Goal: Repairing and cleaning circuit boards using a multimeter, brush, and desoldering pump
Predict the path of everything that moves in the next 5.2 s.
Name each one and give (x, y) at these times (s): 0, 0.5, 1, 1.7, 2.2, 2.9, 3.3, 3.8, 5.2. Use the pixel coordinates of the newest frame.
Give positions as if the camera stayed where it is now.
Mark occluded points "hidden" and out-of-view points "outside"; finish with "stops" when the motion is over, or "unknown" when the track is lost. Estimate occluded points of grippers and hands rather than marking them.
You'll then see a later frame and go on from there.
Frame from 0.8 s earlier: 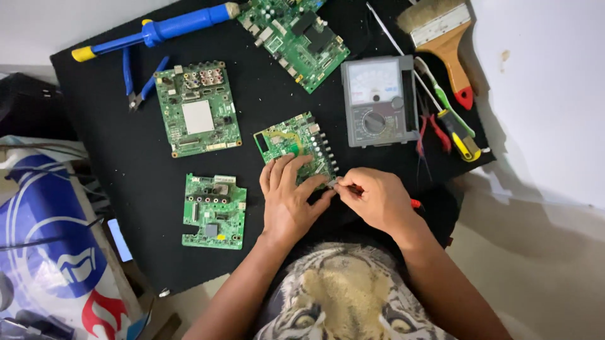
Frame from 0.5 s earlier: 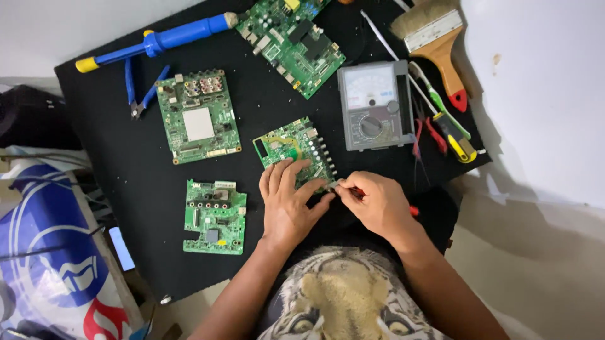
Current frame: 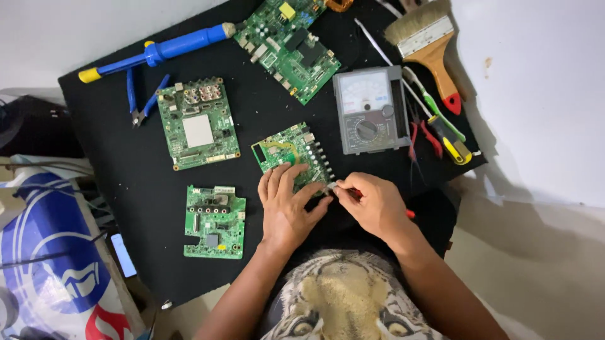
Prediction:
red-handled screwdriver: (409, 214) (411, 214) (413, 212) (412, 201) stops

